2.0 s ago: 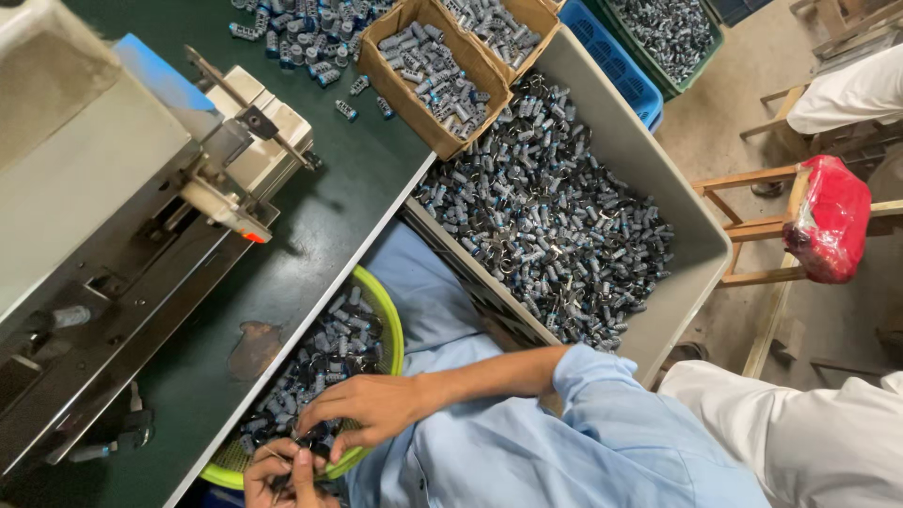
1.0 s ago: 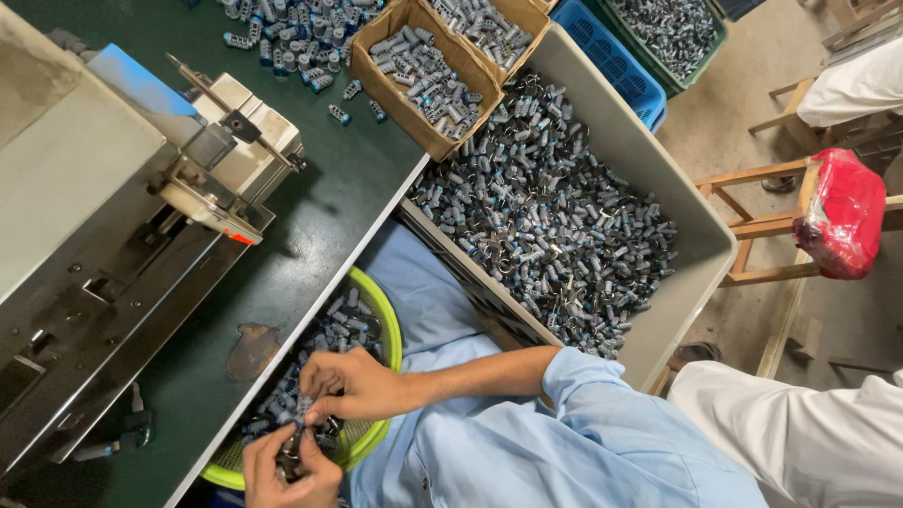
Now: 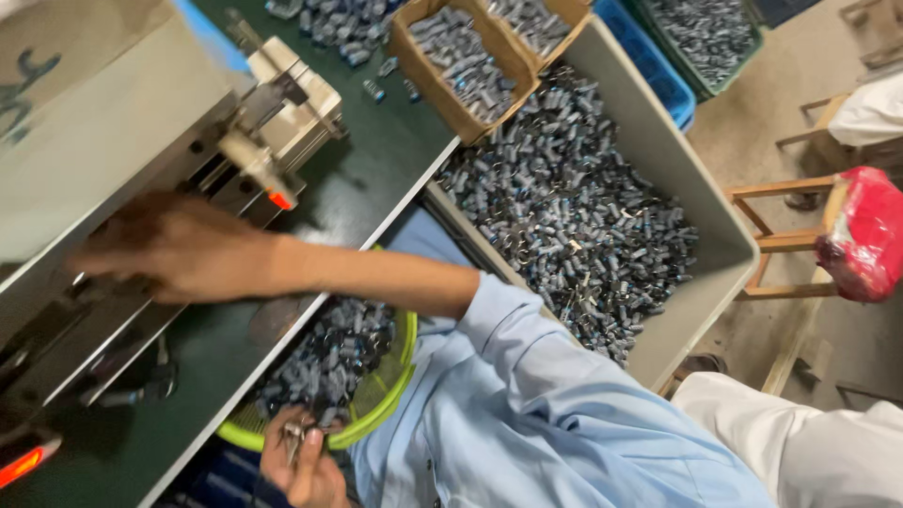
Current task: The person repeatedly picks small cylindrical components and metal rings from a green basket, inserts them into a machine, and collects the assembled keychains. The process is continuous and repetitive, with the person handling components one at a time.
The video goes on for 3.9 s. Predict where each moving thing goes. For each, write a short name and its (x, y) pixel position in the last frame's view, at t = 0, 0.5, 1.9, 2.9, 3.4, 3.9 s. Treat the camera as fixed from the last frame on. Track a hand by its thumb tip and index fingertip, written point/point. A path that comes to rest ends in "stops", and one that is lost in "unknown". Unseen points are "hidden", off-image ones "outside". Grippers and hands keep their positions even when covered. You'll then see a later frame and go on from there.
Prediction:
left hand: (317, 434)/(304, 416) (330, 384)/(317, 391) (333, 395)/(326, 382) (300, 413)/(292, 414) (275, 433)/(269, 431) (279, 429)/(263, 433)
right hand: (135, 292)/(23, 257) (341, 380)/(312, 365) (197, 226)/(166, 232) (304, 414)/(288, 406) (233, 346)/(219, 343) unknown

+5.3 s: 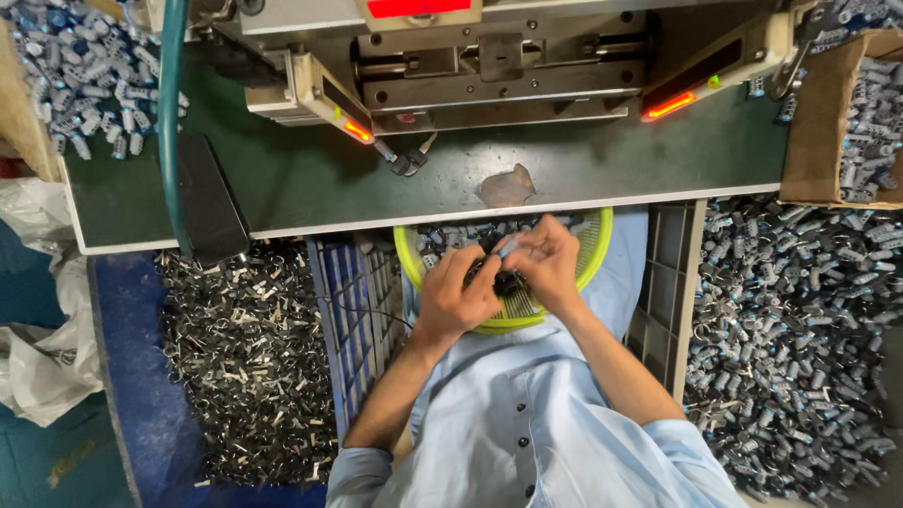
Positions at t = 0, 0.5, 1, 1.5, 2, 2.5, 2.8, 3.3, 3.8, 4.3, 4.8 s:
small grey-blue cylindrical component: (508, 248) (519, 79) hidden hidden hidden hidden hidden hidden hidden hidden hidden
small grey-blue cylindrical component: hidden hidden hidden hidden (513, 259) (552, 218) (573, 73) (507, 33) (507, 48) (507, 48) hidden
small grey-blue cylindrical component: hidden hidden hidden hidden hidden hidden hidden hidden (512, 262) (505, 262) (549, 117)
left hand: (480, 276)/(491, 262) (397, 296)/(399, 289) (320, 327)/(329, 330) (487, 268)/(487, 258) (510, 263)/(505, 251) (508, 266)/(502, 256) (505, 250)/(509, 248) (504, 247)/(512, 261) (499, 265)/(502, 265) (491, 269)/(485, 262) (453, 273)/(452, 263)
right hand: (509, 252)/(530, 238) (541, 95)/(544, 88) (530, 156)/(512, 164) (509, 268)/(499, 250) (524, 255)/(529, 246) (553, 211)/(574, 213) (594, 72)/(611, 60) (547, 24)/(535, 31) (511, 262)/(503, 247) (507, 266)/(525, 248) (550, 123)/(563, 109)

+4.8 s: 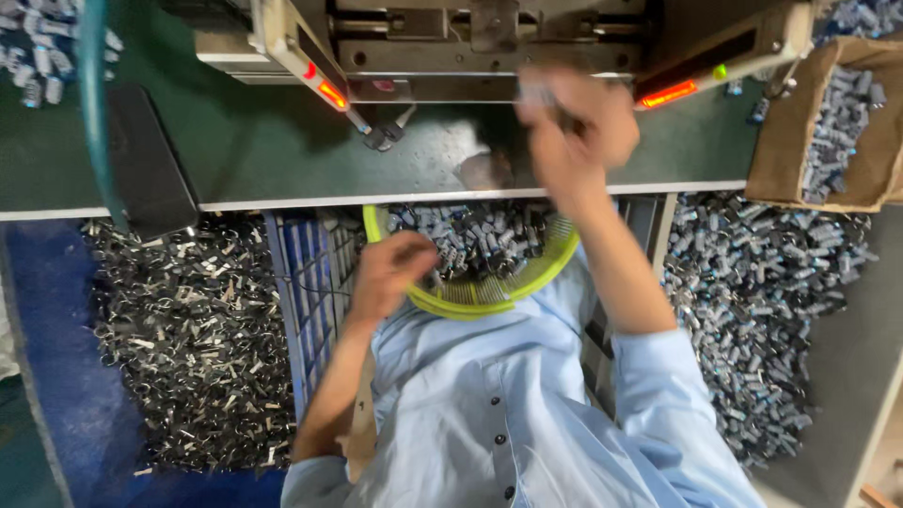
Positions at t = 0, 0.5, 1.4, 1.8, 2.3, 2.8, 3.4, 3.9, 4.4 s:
small grey-blue cylindrical component: hidden hidden (495, 247) (548, 189) (509, 15) hidden hidden hidden hidden
left hand: (425, 255)/(424, 244) (504, 273)/(505, 254) (481, 251)/(477, 244) (462, 252)/(463, 247) (458, 253)/(466, 264) (466, 277)/(458, 261) (450, 274)/(462, 265) (452, 275)/(449, 258) (486, 278)/(474, 259)
right hand: (536, 102)/(552, 88) (534, 80)/(517, 66) (499, 253)/(513, 245) (547, 183)/(573, 182) (541, 33)/(529, 23) (478, 261)/(476, 251) (489, 255)/(505, 246) unknown

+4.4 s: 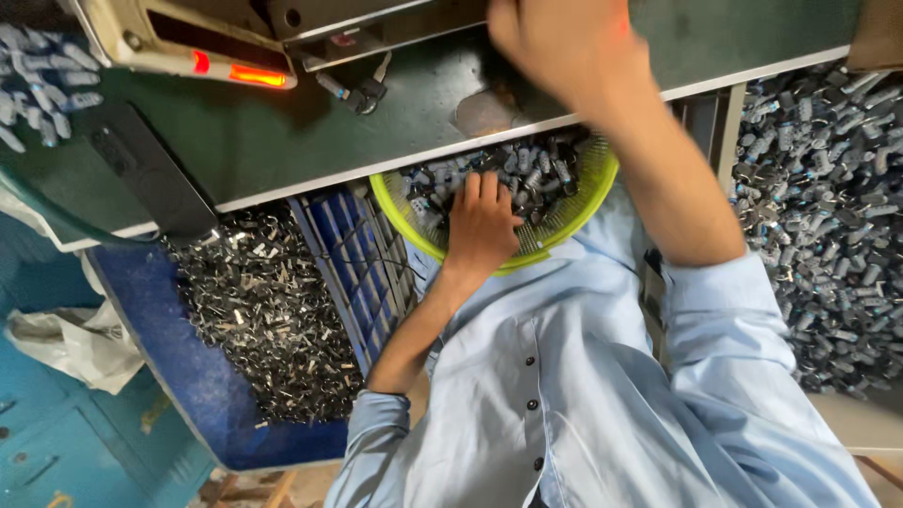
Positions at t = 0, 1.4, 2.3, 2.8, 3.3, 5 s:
small grey-blue cylindrical component: hidden (519, 195) outside hidden hidden hidden
left hand: (520, 221)/(504, 203) (473, 243)/(473, 235) (464, 213)/(480, 222) (466, 204)/(478, 205) (474, 231)/(473, 229) (502, 217)/(505, 207)
right hand: (528, 44)/(507, 34) (518, 193)/(533, 176) outside (485, 66)/(479, 25) (495, 209)/(492, 191) (529, 55)/(519, 49)

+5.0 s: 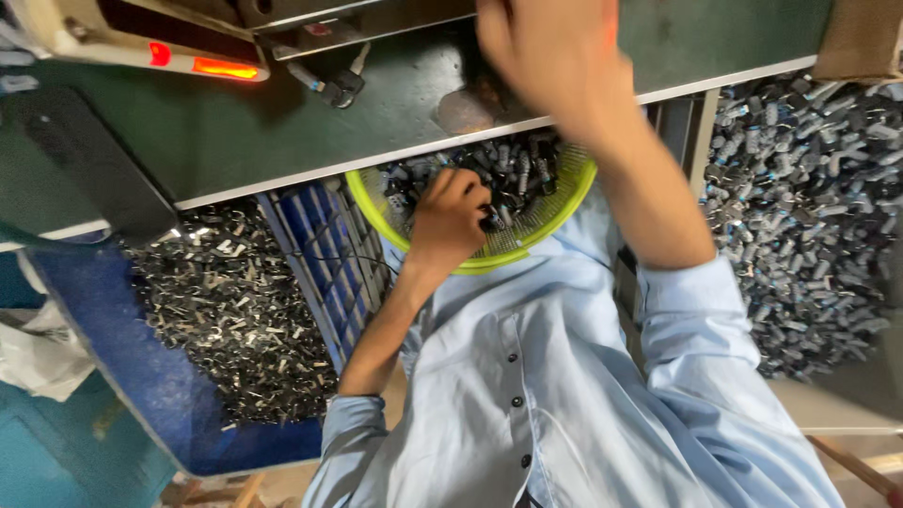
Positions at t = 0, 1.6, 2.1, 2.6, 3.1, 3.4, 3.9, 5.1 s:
small grey-blue cylindrical component: hidden hidden hidden (505, 198) (488, 204) (520, 176) (479, 264) (510, 221)
left hand: (481, 213)/(484, 203) (417, 238)/(432, 244) (426, 226)/(434, 227) (482, 216)/(473, 207) (467, 235)/(470, 219) (330, 325)/(322, 325) (451, 276)/(442, 258) (423, 263)/(436, 226)
right hand: (513, 50)/(503, 44) outside (476, 193)/(462, 148) (515, 202)/(532, 187) (488, 218)/(507, 200) (524, 183)/(533, 183) (490, 270)/(494, 239) (508, 238)/(513, 202)

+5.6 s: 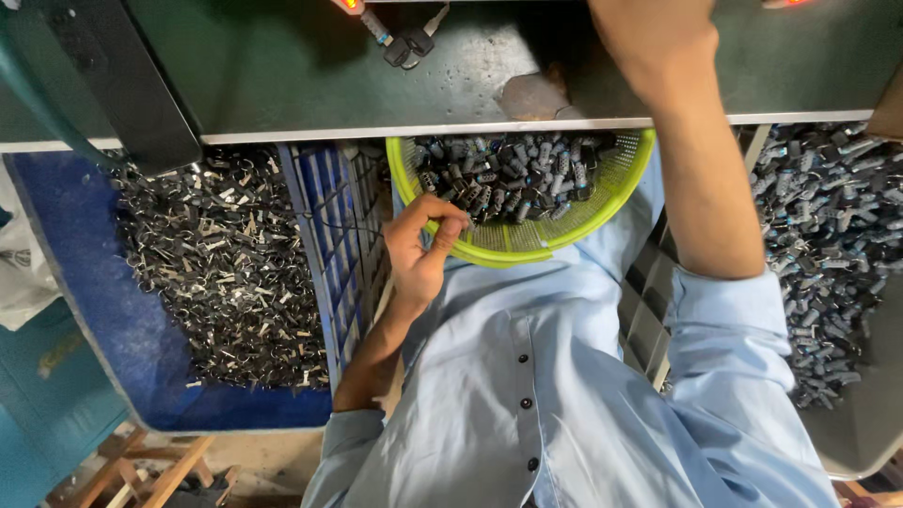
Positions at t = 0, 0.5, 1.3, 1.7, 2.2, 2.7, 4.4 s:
small grey-blue cylindrical component: hidden hidden (546, 208) (533, 215) (619, 109) hidden hidden
left hand: (460, 218)/(461, 216) (538, 195)/(527, 186) (525, 222)/(533, 212) (513, 215)/(510, 203) (475, 207)/(483, 200) (456, 209)/(465, 225) (472, 217)/(479, 239)

